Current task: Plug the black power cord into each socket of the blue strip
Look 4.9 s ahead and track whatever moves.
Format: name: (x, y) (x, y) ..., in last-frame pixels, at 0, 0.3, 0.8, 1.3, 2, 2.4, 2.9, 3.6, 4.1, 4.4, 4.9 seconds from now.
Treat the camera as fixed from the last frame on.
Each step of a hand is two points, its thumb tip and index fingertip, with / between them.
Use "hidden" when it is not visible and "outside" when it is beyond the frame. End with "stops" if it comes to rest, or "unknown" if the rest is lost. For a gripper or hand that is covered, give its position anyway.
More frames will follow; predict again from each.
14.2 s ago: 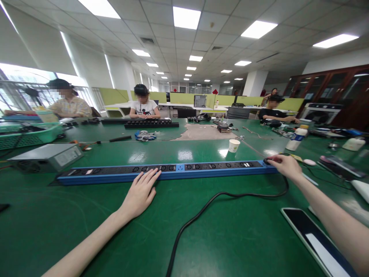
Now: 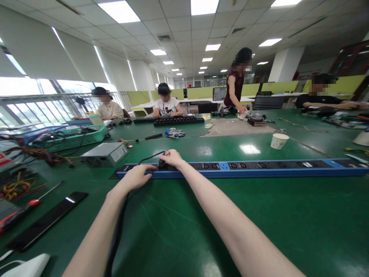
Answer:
black power cord: (126, 200) (126, 200) (149, 160) (155, 160) (156, 159) (158, 160) (182, 144) (192, 161) (211, 182) (189, 212) (189, 217)
left hand: (151, 174)/(156, 167) (153, 175)/(158, 169) (153, 175)/(157, 169) (155, 175)/(157, 169) (159, 174)/(163, 168) (161, 175)/(164, 169) (176, 160)/(181, 141) (201, 164)/(200, 157) (219, 195)/(208, 205) (208, 186)/(199, 188) (188, 182)/(187, 169)
right hand: (159, 158)/(164, 159) (160, 158)/(165, 161) (166, 155)/(170, 158) (168, 154)/(172, 158) (167, 157)/(173, 161) (170, 151)/(173, 155) (192, 158)/(190, 155) (210, 145)/(209, 150) (203, 160)/(204, 160) (200, 162)/(202, 160) (195, 165)/(196, 160)

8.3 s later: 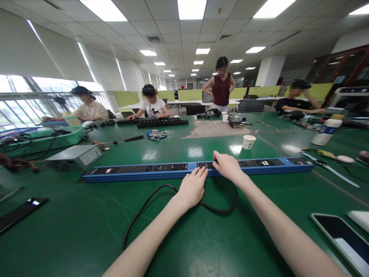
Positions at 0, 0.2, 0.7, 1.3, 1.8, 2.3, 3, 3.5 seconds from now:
black power cord: (206, 207) (206, 207) (234, 188) (190, 141) (208, 169) (210, 168) (205, 169) (205, 170)
left hand: (202, 186)/(209, 169) (201, 186)/(209, 169) (232, 185)/(234, 206) (188, 140)/(194, 148) (208, 181)/(210, 176) (203, 181)/(211, 170) (195, 183)/(200, 168) (196, 182)/(200, 167)
right hand: (216, 161)/(217, 160) (217, 162)/(218, 161) (234, 143)/(232, 144) (230, 160)/(221, 168) (246, 141)/(239, 138) (236, 153)/(234, 153) (232, 154)/(232, 158) (232, 151)/(234, 158)

